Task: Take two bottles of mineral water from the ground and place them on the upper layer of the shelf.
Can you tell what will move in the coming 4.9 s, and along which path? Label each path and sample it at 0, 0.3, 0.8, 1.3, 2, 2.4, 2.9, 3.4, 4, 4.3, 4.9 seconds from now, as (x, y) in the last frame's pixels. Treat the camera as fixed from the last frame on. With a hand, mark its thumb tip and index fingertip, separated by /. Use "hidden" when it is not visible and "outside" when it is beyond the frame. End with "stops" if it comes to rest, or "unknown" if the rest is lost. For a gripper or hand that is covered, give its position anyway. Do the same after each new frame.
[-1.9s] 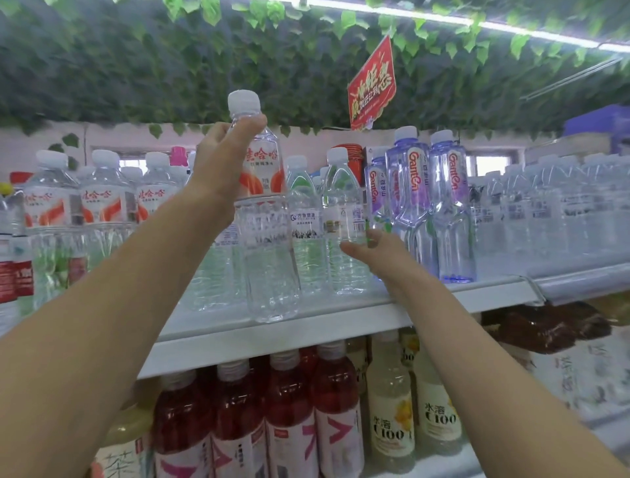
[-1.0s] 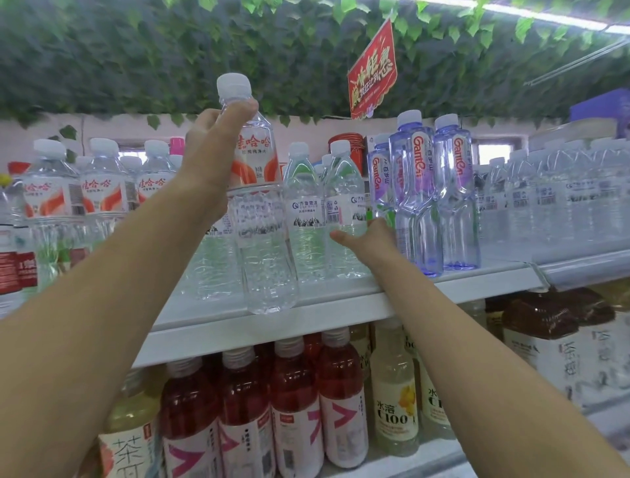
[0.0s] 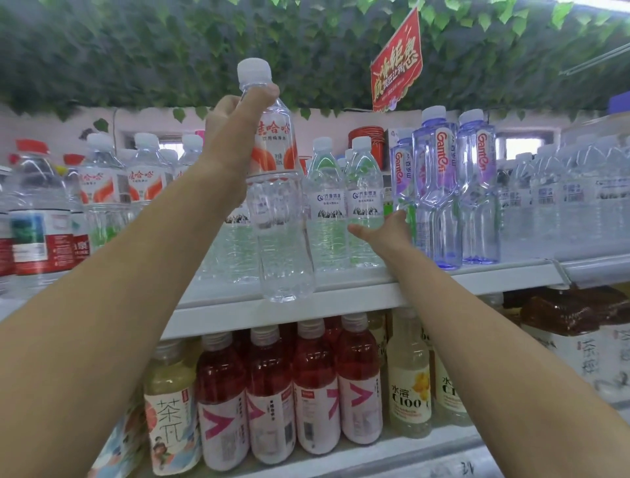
white-capped Wahaha water bottle: (274, 182) (245, 185) outside hidden hidden outside (1, 182) (61, 207) (75, 208) stops
left hand: (281, 88)/(272, 104) (245, 66)/(241, 90) outside unknown
right hand: (348, 222)/(398, 209) (346, 224)/(375, 212) (174, 260)/(183, 268) unknown

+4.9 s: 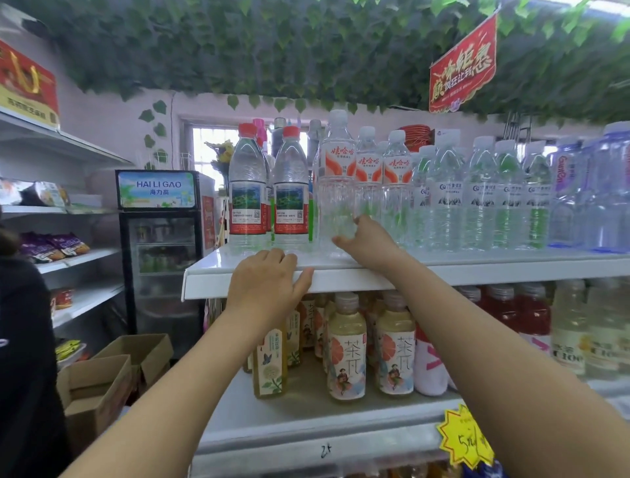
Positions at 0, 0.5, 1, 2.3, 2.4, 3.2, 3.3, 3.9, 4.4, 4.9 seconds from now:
left hand: (309, 266)/(289, 271) (343, 309)/(316, 303) outside outside outside outside outside outside outside outside
right hand: (331, 234)/(354, 216) (438, 311)/(435, 272) outside/(527, 444) outside outside outside outside outside outside outside

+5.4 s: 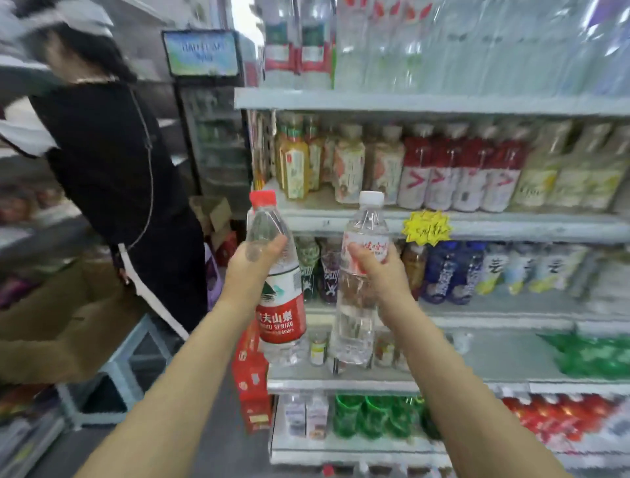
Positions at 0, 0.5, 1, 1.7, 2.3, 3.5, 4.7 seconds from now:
red-capped Nongfu Spring water bottle: (275, 279) (264, 131) (275, 44) (308, 14) (324, 16) (333, 29) (310, 19)
white-capped Wahaha water bottle: (361, 279) (406, 121) (429, 28) (396, 16) (392, 23) (387, 23) (387, 23)
left hand: (293, 233)/(282, 244) (278, 38)/(282, 82) outside outside outside outside (293, 30)/(300, 49)
right hand: (350, 245)/(360, 239) (415, 20)/(406, 77) outside outside (382, 19)/(386, 26) (383, 52)/(384, 64) (302, 22)/(304, 44)

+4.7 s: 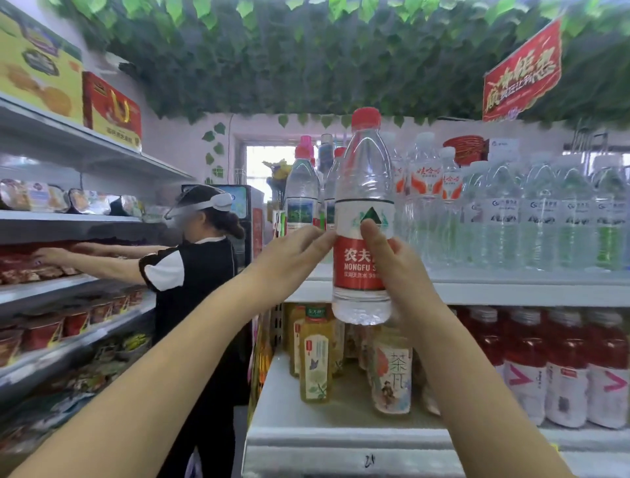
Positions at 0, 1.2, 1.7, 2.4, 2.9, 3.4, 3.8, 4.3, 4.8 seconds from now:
red-capped Nongfu Spring water bottle: (363, 219) (299, 202) (296, 203) (294, 201) (299, 207) stops
left hand: (340, 231)/(339, 240) (287, 279)/(273, 279) (285, 279)/(277, 268) (288, 277)/(275, 270) (312, 287)/(292, 266) (393, 438)/(348, 405) outside outside outside
right hand: (360, 229)/(349, 241) (289, 219)/(297, 219) (282, 217)/(296, 221) (282, 245)/(290, 240) (353, 282)/(363, 260) (505, 455)/(493, 398) outside outside outside

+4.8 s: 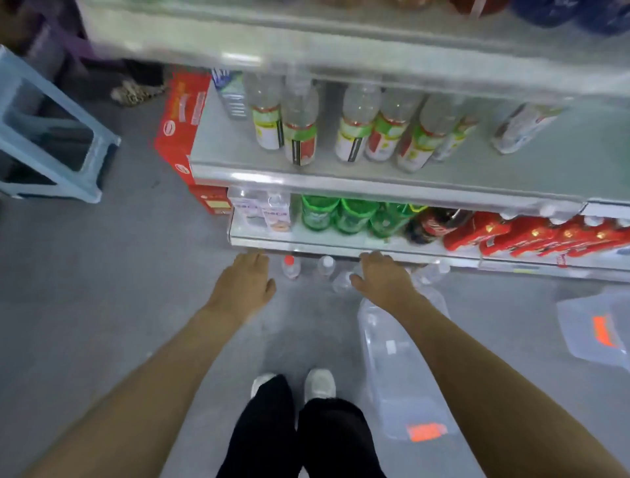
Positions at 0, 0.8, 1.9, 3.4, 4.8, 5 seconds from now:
red-capped Nongfu Spring water bottle: (290, 266) (290, 266) (275, 266) hidden hidden hidden
left hand: (271, 276)/(263, 259) (292, 273)/(280, 261) (284, 267)/(272, 253) unknown
right hand: (352, 272)/(364, 260) (320, 278)/(337, 265) (308, 269)/(324, 259) unknown

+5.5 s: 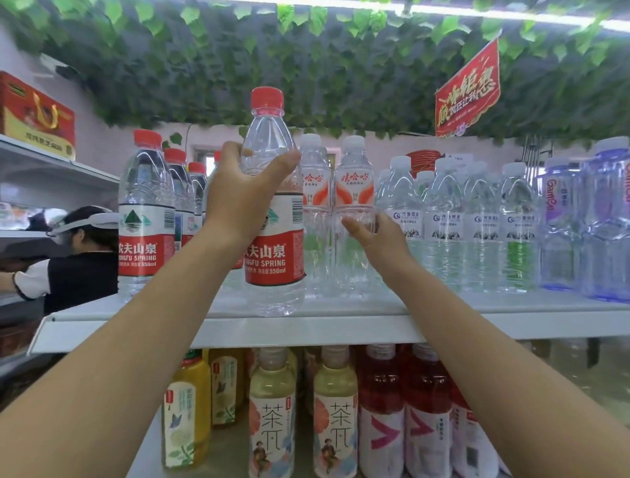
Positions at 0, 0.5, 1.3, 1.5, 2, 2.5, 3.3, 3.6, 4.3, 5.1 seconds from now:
red-capped Nongfu Spring water bottle: (273, 202) (268, 202) (274, 240) (145, 313) hidden (126, 214) (187, 214) (185, 215) (178, 216) (174, 216)
left hand: (297, 149)/(265, 150) (294, 145)/(260, 151) (334, 146)/(279, 142) (281, 162)/(211, 152) outside/(53, 219) (126, 319)/(141, 310) (125, 316)/(138, 311) (129, 318)/(137, 311) (125, 317)/(138, 309) (134, 322)/(144, 298)
right hand: (342, 214)/(350, 219) (342, 212)/(355, 212) (355, 225)/(332, 247) (267, 294)/(208, 314) outside/(28, 332) (109, 216)/(191, 209) (173, 216)/(221, 215) (176, 233)/(215, 227) (183, 236)/(207, 233) (176, 279)/(194, 274)

